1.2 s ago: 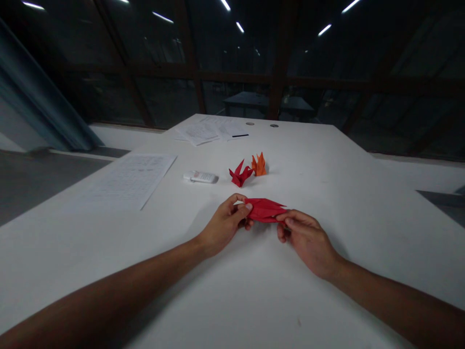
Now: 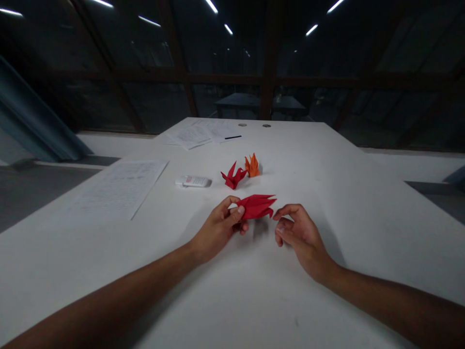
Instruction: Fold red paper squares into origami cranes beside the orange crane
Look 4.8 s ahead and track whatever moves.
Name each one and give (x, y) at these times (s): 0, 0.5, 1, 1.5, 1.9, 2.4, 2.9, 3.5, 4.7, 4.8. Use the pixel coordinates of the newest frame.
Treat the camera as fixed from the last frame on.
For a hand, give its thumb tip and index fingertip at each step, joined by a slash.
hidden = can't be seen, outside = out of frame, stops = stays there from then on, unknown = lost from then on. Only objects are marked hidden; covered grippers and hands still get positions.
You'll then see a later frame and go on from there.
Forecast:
red origami crane: (254, 207) (263, 220) (267, 227) (267, 228) (263, 235) (250, 217) (250, 220) (257, 225) (261, 217) (261, 217)
left hand: (247, 208)/(243, 208) (252, 219)/(252, 222) (260, 222)/(260, 222) (261, 231)/(257, 234) (258, 230)/(254, 234) (239, 208)/(233, 214) (239, 210)/(236, 213) (251, 215)/(245, 215) (245, 213)/(239, 209) (244, 213)/(238, 209)
right hand: (278, 227)/(281, 219) (282, 229)/(280, 224) (278, 229)/(277, 232) (275, 232)/(275, 235) (273, 239)/(272, 242) (273, 240)/(271, 240) (270, 231)/(265, 231) (268, 233)/(269, 217) (280, 216)/(283, 206) (281, 215)/(284, 205)

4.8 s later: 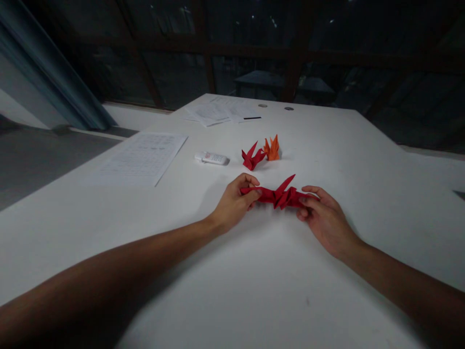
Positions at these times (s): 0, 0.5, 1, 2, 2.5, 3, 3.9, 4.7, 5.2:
red origami crane: (280, 198) (278, 197) (274, 205) (277, 197) (278, 193) (279, 195) (280, 195) (282, 186) (274, 194)
left hand: (264, 191)/(257, 187) (261, 192)/(255, 186) (265, 200)/(268, 193) (263, 192)/(262, 197) (259, 186)/(256, 182) (255, 186)/(256, 181) (257, 184)/(253, 180) (276, 206)/(261, 166) (278, 212)/(268, 174)
right hand: (301, 199)/(304, 190) (301, 199)/(305, 191) (296, 209)/(297, 210) (297, 204)/(299, 204) (302, 197)/(306, 193) (303, 196)/(308, 193) (302, 194)/(308, 190) (306, 182)/(309, 178) (301, 187)/(298, 179)

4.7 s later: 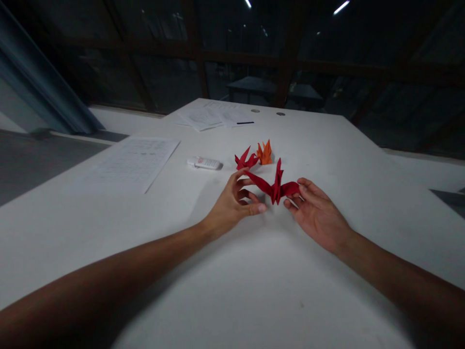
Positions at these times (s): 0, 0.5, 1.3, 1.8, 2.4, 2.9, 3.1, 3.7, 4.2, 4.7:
red origami crane: (275, 191) (267, 199) (272, 199) (276, 203) (274, 210) (276, 207) (276, 206) (272, 202) (274, 204) (271, 195)
left hand: (269, 210)/(254, 171) (271, 217)/(262, 178) (271, 213)/(269, 195) (269, 213)/(270, 202) (272, 228)/(273, 199) (272, 222)/(270, 207) (272, 218)/(270, 206) (269, 214)/(267, 201) (261, 199)/(258, 185) (249, 192)/(243, 179)
right hand: (298, 186)/(300, 183) (293, 191)/(290, 184) (274, 216)/(272, 201) (275, 221)/(274, 207) (274, 223)/(278, 203) (275, 222)/(278, 205) (276, 220)/(279, 205) (295, 206)/(290, 193) (289, 203)/(289, 201) (295, 196)/(297, 193)

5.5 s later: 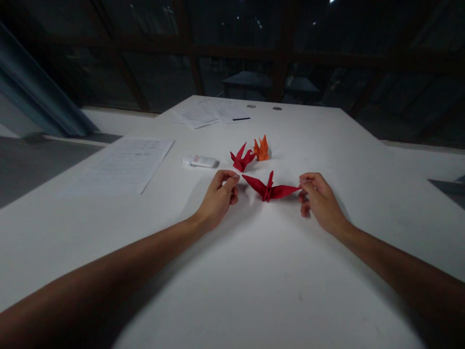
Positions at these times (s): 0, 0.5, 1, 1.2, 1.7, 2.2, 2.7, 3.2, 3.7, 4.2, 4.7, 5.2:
red origami crane: (268, 192) (267, 191) (267, 192) (273, 189) (281, 170) stops
red origami crane: (242, 162) (242, 162) (242, 162) (242, 162) (238, 160) (266, 195) (270, 210) (270, 215) (267, 212) (266, 213) (266, 215) (266, 203)
left hand: (241, 178)/(237, 177) (237, 175)/(233, 175) (231, 175)/(227, 159) (236, 173)/(229, 150) (238, 173)/(238, 170) (247, 190)/(244, 190) (259, 208)/(259, 198) (265, 219)/(257, 217) (264, 211)/(257, 211) (264, 208)/(259, 211) (264, 209)/(261, 211) (264, 202)/(258, 204)
right hand: (300, 180)/(300, 180) (299, 180)/(298, 180) (292, 191)/(288, 190) (295, 188)/(290, 186) (303, 185)/(308, 172) (283, 210)/(278, 208) (277, 214)/(275, 218) (285, 208)/(278, 223) (281, 215)/(278, 204) (286, 209)/(282, 210) (285, 211)/(278, 212) (294, 197)/(293, 196)

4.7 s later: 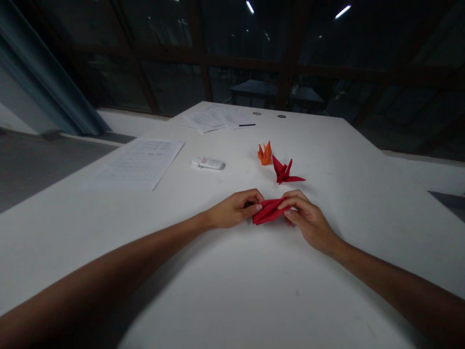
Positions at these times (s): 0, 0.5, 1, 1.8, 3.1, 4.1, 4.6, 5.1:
red origami crane: (268, 211) (268, 201) (272, 201) (273, 205) (273, 202) (276, 208) (272, 204) (271, 201)
left hand: (266, 207)/(263, 210) (266, 201)/(261, 203) (272, 210)/(265, 209) (272, 218)/(271, 211) (269, 212)/(271, 200) (272, 220)/(274, 198) (270, 209)/(269, 202) (270, 206)/(270, 193)
right hand: (285, 210)/(278, 210) (294, 198)/(293, 198) (274, 212)/(274, 203) (274, 210)/(278, 209) (270, 220)/(268, 204) (271, 220)/(272, 206) (274, 220)/(271, 205) (272, 220)/(275, 200)

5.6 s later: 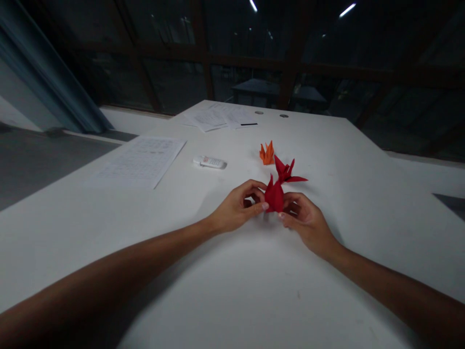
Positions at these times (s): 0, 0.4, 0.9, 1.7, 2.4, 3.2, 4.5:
red origami crane: (274, 198) (276, 209) (277, 203) (274, 201) (270, 215) (275, 213) (277, 202)
left hand: (270, 206)/(268, 193) (276, 222)/(273, 210) (275, 216)/(272, 210) (271, 208)/(270, 201) (268, 204)/(267, 192) (264, 212)/(266, 175) (280, 222)/(270, 222)
right hand: (279, 215)/(281, 202) (277, 217)/(276, 210) (276, 214)/(280, 204) (278, 213)/(282, 212) (278, 222)/(274, 217) (281, 215)/(284, 199) (278, 212)/(282, 200)

